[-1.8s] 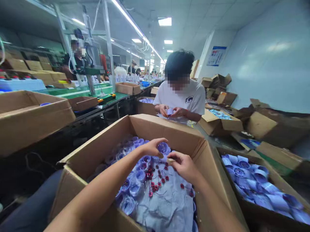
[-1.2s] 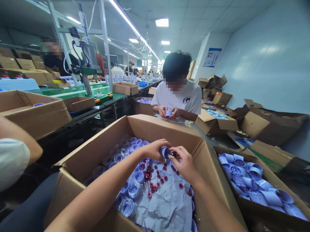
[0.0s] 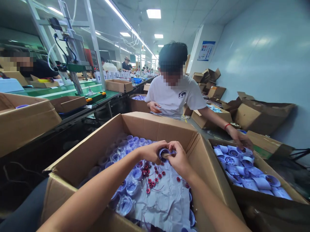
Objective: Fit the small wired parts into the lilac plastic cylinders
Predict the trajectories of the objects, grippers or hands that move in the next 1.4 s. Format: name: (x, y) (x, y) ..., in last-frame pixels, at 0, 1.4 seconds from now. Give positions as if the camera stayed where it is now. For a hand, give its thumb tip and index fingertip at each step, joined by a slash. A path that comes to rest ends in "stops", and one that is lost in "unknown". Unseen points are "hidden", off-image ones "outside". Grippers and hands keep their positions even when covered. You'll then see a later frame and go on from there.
right hand: (167, 154)/(167, 151) (173, 155)/(165, 145)

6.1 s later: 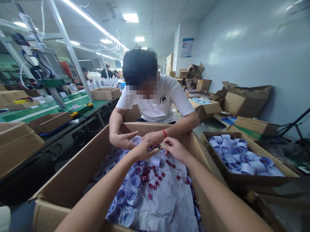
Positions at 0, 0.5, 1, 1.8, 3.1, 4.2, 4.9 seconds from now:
lilac plastic cylinder: hidden hidden hidden hidden (154, 142) (157, 147) (159, 150)
small tan wired circuit board: (157, 146) (158, 148) (158, 150) (157, 146) (164, 156) (163, 151) (161, 151)
right hand: (160, 145)/(163, 147) (164, 140)/(162, 140) (160, 148)/(154, 145) (158, 145)/(155, 146) (162, 156)/(158, 154) (162, 151)/(158, 144) (160, 151)/(155, 148)

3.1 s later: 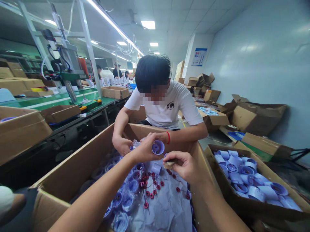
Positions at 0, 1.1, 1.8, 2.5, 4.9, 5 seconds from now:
lilac plastic cylinder: (158, 148) (161, 154) (162, 157) (165, 165) (160, 158) (161, 149)
small tan wired circuit board: (169, 165) (167, 159) (165, 159) hidden (163, 172) (165, 167)
left hand: (162, 156)/(161, 142) (159, 162)/(166, 150) (162, 167)/(168, 152) (160, 173)/(170, 162) (162, 163)/(164, 157) (163, 156)/(165, 145)
right hand: (166, 165)/(163, 162) (166, 158)/(162, 151) (164, 158)/(159, 154) (169, 163)/(171, 158) (155, 174)/(161, 174) (161, 175)/(165, 173)

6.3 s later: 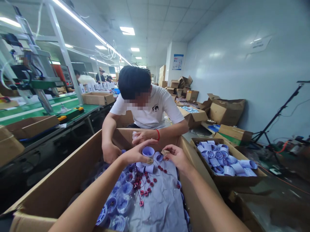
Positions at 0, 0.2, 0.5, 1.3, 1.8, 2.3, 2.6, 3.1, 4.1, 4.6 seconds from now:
lilac plastic cylinder: (148, 153) (149, 153) (148, 151) (151, 154) (151, 154) (152, 155) (153, 156) (155, 158) stops
small tan wired circuit board: (165, 153) (171, 147) (166, 159) (160, 162) (163, 157) (162, 158) (162, 154) (160, 158) (157, 158) (156, 162)
left hand: (152, 162)/(157, 142) (150, 163)/(156, 140) (149, 160)/(152, 149) (154, 164)/(156, 151) (152, 163)/(156, 152) (153, 165)/(157, 153) (153, 165)/(158, 153) (154, 166)/(158, 156) (156, 167)/(160, 150) (159, 167)/(162, 150)
right hand: (162, 153)/(165, 151) (168, 146)/(170, 147) (162, 157)/(163, 157) (154, 162)/(157, 162) (159, 157)/(161, 159) (158, 157)/(160, 158) (160, 155)/(159, 155) (163, 158)/(157, 154) (161, 158)/(154, 155) (160, 160)/(154, 157)

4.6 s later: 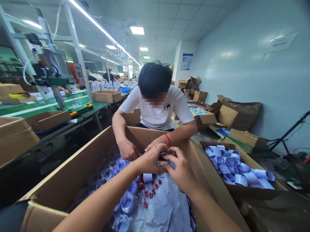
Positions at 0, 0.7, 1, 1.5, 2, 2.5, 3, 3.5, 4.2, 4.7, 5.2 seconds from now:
left hand: (165, 169)/(169, 152) (169, 168)/(170, 154) (166, 170)/(171, 159) (166, 167)/(168, 156) (164, 164)/(168, 152) (166, 166)/(171, 156) (165, 167)/(167, 152) (164, 168)/(168, 153) (162, 169)/(169, 156) (163, 169)/(170, 157) (162, 168)/(167, 153)
right hand: (167, 161)/(161, 158) (166, 157)/(170, 156) (166, 165)/(166, 154) (164, 159)/(164, 153) (166, 159)/(160, 154) (170, 159)/(162, 158) (169, 159)/(163, 153) (169, 161)/(160, 157) (168, 162)/(159, 157) (167, 162)/(161, 158) (167, 160)/(163, 157)

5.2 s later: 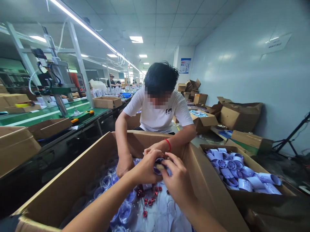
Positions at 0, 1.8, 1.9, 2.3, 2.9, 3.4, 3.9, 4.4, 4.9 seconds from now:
small tan wired circuit board: hidden hidden hidden hidden hidden (159, 168) (159, 160) (160, 162) (164, 157)
left hand: (159, 174)/(164, 159) (157, 194)/(160, 192) (155, 197)/(158, 194) (150, 191)/(150, 185) (150, 186)/(148, 183) (162, 168)/(163, 170) unknown
right hand: (164, 166)/(159, 163) (186, 157)/(188, 161) (174, 174)/(177, 175) (164, 201)/(163, 202) (157, 167)/(161, 175) (167, 155)/(170, 165) (157, 161)/(156, 157) (157, 162)/(162, 159) (162, 156)/(164, 157)

